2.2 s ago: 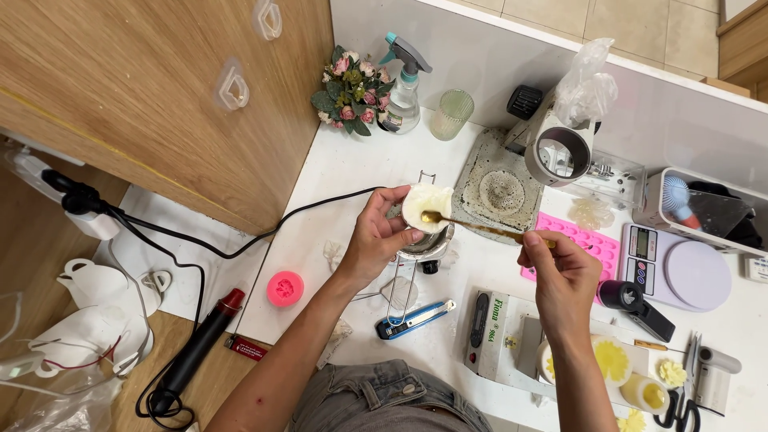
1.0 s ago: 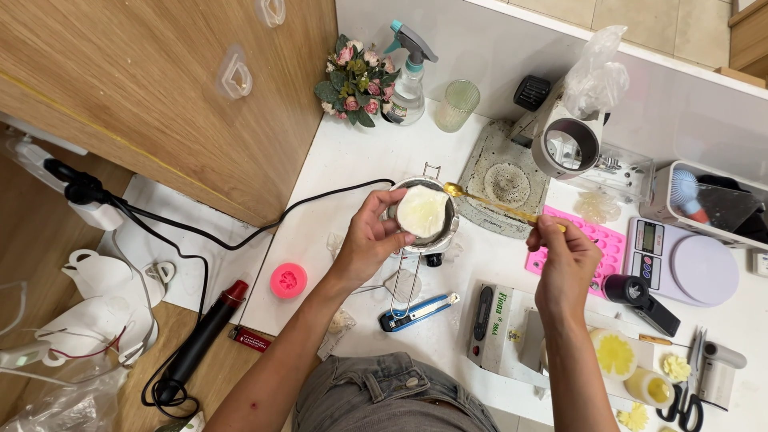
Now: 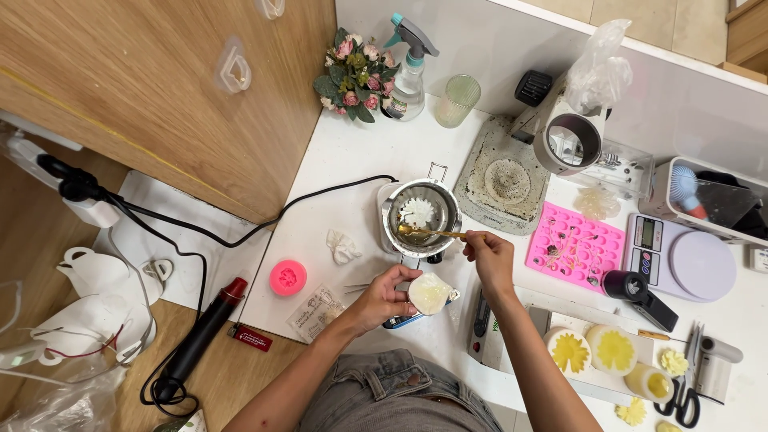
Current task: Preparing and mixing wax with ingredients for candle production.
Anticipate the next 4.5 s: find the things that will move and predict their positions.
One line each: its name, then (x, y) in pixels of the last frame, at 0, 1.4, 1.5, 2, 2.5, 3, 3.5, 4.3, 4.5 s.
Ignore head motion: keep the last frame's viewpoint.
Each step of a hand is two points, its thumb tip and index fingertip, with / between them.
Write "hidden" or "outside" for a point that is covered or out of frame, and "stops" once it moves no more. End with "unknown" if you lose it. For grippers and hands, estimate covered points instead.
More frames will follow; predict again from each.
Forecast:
small white wax-filled cup: (430, 294) (440, 221) (442, 222) (427, 228) (418, 236) (420, 222) (417, 211) (413, 203) (412, 205)
long gold spoon: (439, 233) (499, 225) (491, 224) (498, 213) (483, 218) (501, 221) (485, 217) (503, 214) (509, 208)
left hand: (415, 310)/(422, 276) (410, 220)/(430, 197) (409, 216)/(430, 200) (401, 199)/(420, 221) (405, 194)/(417, 225) (400, 184)/(415, 215) (397, 177)/(413, 204) (387, 172)/(408, 200) (386, 173)/(405, 202)
right hand: (471, 232)/(462, 239) (549, 230)/(537, 230) (540, 231)/(528, 234) (546, 216)/(534, 218) (531, 217)/(521, 218) (550, 218)/(539, 221) (532, 216)/(521, 228) (549, 218)/(539, 222) (557, 212)/(546, 214)

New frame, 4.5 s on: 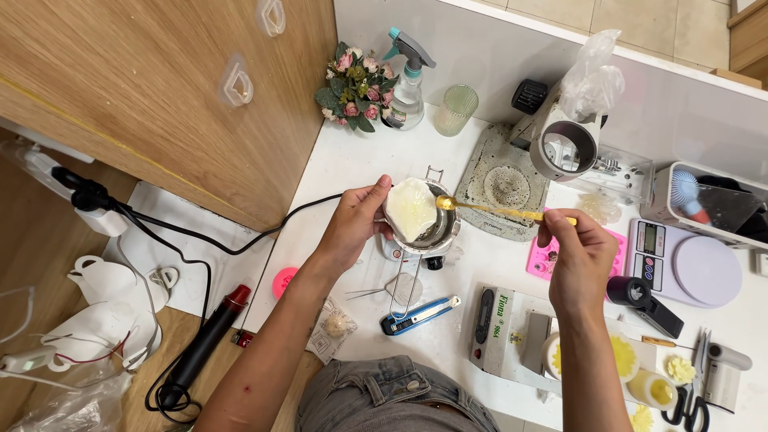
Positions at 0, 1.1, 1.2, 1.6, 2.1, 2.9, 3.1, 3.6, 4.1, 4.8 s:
small white wax-filled cup: (410, 209) (417, 288) (418, 286) (412, 240) (418, 222) (415, 208) (416, 207) (417, 199) (416, 193) (421, 199)
long gold spoon: (505, 211) (443, 237) (445, 238) (492, 215) stops
left hand: (385, 178)/(404, 206) (398, 260)/(418, 275) (398, 258)/(418, 273) (391, 213)/(410, 230) (398, 189)/(416, 208) (396, 176)/(412, 197) (395, 176)/(412, 197) (393, 175)/(412, 192) (389, 173)/(412, 183) (394, 175)/(415, 188)
right hand: (552, 214)/(541, 216) (472, 237)/(465, 243) (477, 236)/(469, 243) (535, 216)/(524, 227) (533, 213)/(524, 218) (540, 214)/(528, 221) (539, 214)/(528, 220) (538, 215)/(527, 220) (542, 223)/(531, 224) (538, 224)/(529, 227)

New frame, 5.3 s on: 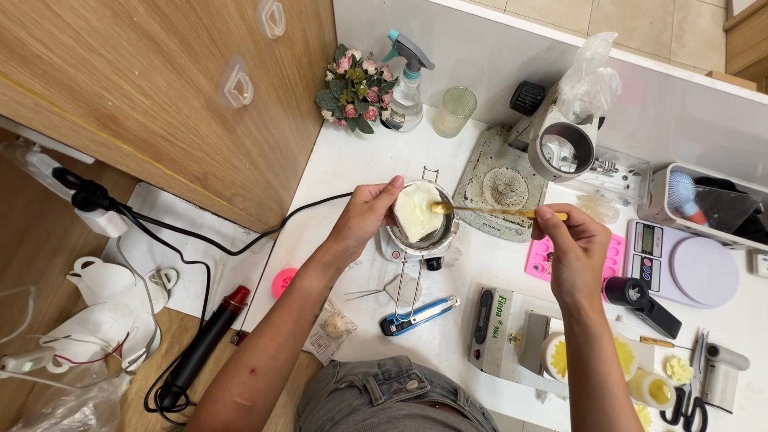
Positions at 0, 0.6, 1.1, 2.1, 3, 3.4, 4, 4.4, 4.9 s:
small white wax-filled cup: (418, 211) (432, 292) (428, 305) (414, 220) (418, 230) (419, 296) (420, 299) (429, 247) (437, 237)
long gold spoon: (498, 211) (457, 224) (442, 239) (490, 222) (499, 212) (456, 231) (441, 239) (487, 223) (483, 235)
left hand: (399, 178)/(413, 201) (423, 259)/(428, 282) (418, 273)/(424, 294) (399, 186)/(410, 208) (410, 194)/(418, 217) (413, 262)/(418, 285) (412, 266)/(420, 285) (414, 215)/(426, 232) (426, 199)/(437, 222)
right hand: (543, 210)/(535, 211) (489, 223)/(483, 227) (469, 237)/(464, 243) (534, 222)/(524, 228) (540, 211)/(530, 216) (485, 230)/(478, 234) (471, 239)/(463, 246) (532, 223)/(519, 233) (529, 231)/(519, 239)

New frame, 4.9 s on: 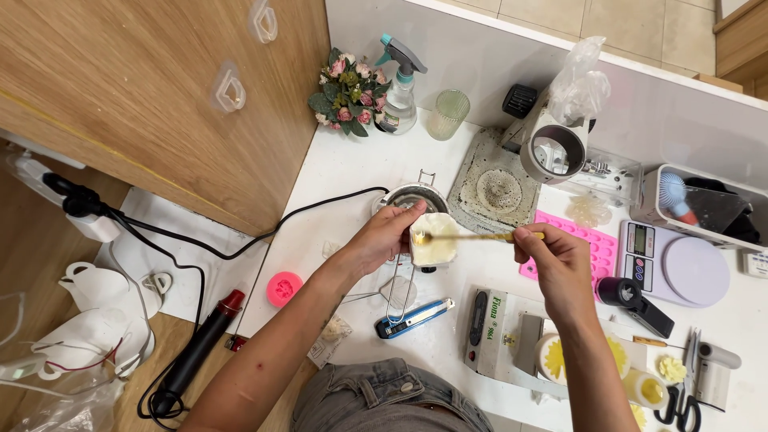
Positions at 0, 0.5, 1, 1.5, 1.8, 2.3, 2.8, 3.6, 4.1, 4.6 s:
small white wax-filled cup: (433, 239) (430, 235) (418, 295) (423, 296) (425, 263) (429, 235) (428, 232) (443, 222) (436, 217) (435, 210)
long gold spoon: (478, 236) (492, 219) (445, 236) (438, 240) (478, 224) (488, 225) (484, 224) (485, 223) (492, 219) (493, 227)
left hand: (422, 202)/(432, 224) (416, 199)/(428, 219) (407, 264)/(416, 282) (410, 267)/(418, 284) (409, 231)/(423, 251) (412, 199)/(428, 219) (410, 196)/(427, 215) (411, 201)/(431, 208) (409, 198)/(427, 202) (405, 196)/(423, 198)
right hand: (523, 232)/(513, 240) (536, 222)/(525, 226) (470, 232)/(467, 235) (470, 240)/(461, 247) (520, 230)/(509, 233) (533, 232)/(523, 235) (528, 227)/(518, 232) (529, 227)/(517, 234) (540, 223)/(528, 228) (538, 226)/(525, 233)

